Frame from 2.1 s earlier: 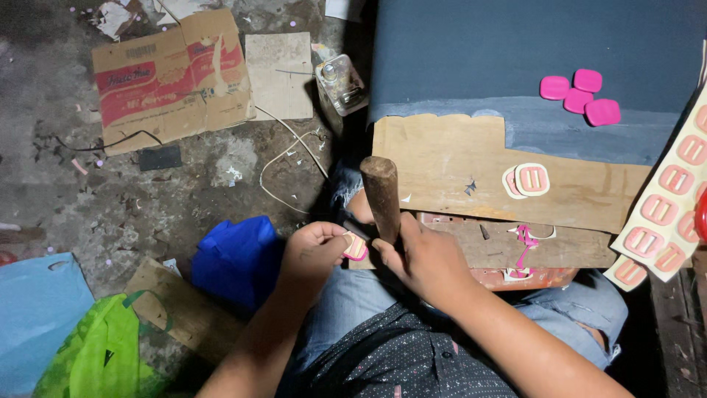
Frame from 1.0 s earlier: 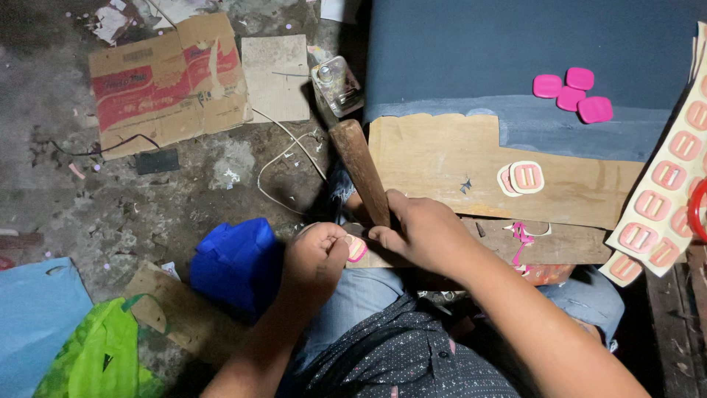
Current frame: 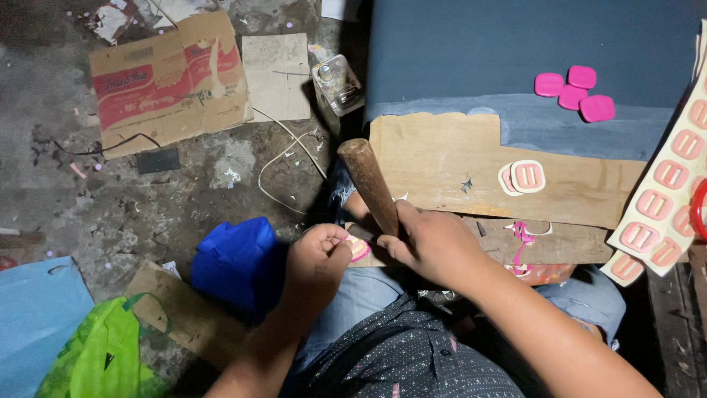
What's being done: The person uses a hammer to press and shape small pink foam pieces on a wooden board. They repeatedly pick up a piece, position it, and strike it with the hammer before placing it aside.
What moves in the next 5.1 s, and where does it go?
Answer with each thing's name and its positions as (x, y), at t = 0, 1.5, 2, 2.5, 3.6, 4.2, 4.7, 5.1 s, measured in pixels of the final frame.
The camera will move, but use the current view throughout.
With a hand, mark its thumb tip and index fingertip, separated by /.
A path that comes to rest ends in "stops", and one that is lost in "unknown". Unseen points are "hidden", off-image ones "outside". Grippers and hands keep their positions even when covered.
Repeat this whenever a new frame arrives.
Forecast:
wooden-handled hammer: (374, 197) (527, 285) (483, 269) (487, 253) (475, 245) (496, 256) (493, 252) (465, 248)
pink foam piece with sticker backing: (357, 249) (425, 242) stops
left hand: (348, 245)/(353, 243) (423, 258)/(421, 234) (420, 256)/(422, 230) (421, 256)/(422, 243) (421, 262)/(413, 262) (428, 270)/(435, 255) stops
right hand: (382, 244)/(395, 218) (518, 296)/(531, 254) (478, 265)/(462, 257) (477, 263)/(482, 254) (454, 256)/(451, 230) (490, 276)/(492, 256) (484, 277)/(489, 261) (461, 277)/(464, 252)

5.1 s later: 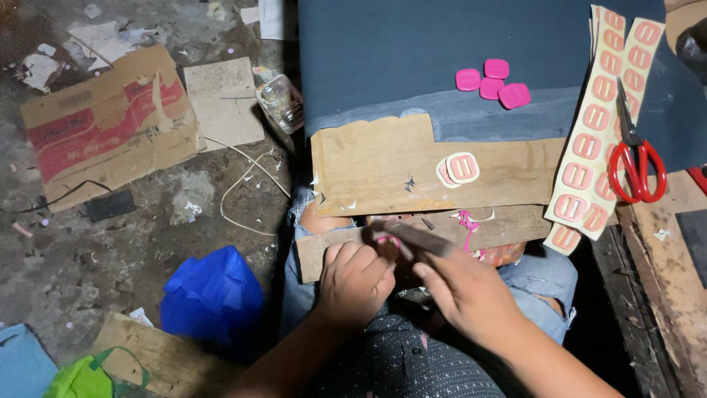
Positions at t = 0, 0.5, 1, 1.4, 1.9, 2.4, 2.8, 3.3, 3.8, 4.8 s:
wooden-handled hammer: (420, 245) (447, 246) (450, 249) (450, 248) (445, 244) (454, 247) (422, 257) (479, 262) (479, 263) (473, 260)
pink foam piece with sticker backing: (388, 244) (387, 246) (387, 249) (386, 251) (395, 246) (390, 249) (385, 251) (381, 248) (382, 252) (379, 257)
left hand: (391, 271)/(394, 260) (392, 275)/(393, 260) (390, 281)/(394, 265) (387, 281)/(396, 264) (401, 274)/(400, 257) (390, 281)/(394, 263) (393, 278)/(395, 259) (375, 258)/(379, 235) (381, 253)/(388, 251) (385, 252)/(390, 256)
right hand: (420, 274)/(420, 249) (442, 273)/(450, 242) (449, 282)/(448, 259) (443, 276)/(441, 249) (445, 275)/(454, 245) (447, 274)/(449, 240) (420, 283)/(421, 259) (473, 279)/(464, 260) (477, 264)/(452, 257) (474, 272)/(453, 266)

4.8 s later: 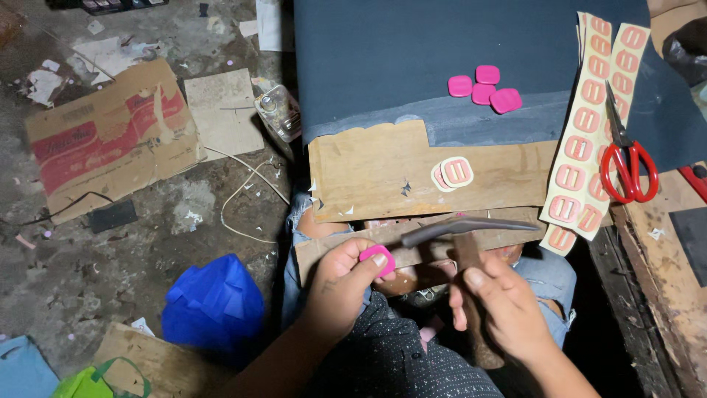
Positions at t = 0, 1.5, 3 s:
wooden-handled hammer: (468, 261) (456, 246) (456, 246)
pink foam piece with sticker backing: (377, 261) (428, 219) (479, 104)
pink foam piece with sticker backing: (456, 171) (456, 171) (398, 268)
left hand: (383, 256)/(388, 260) (379, 238)/(379, 227) (401, 275)/(403, 265)
right hand: (472, 274)/(451, 269) (437, 218)/(433, 212) (411, 263)/(410, 259)

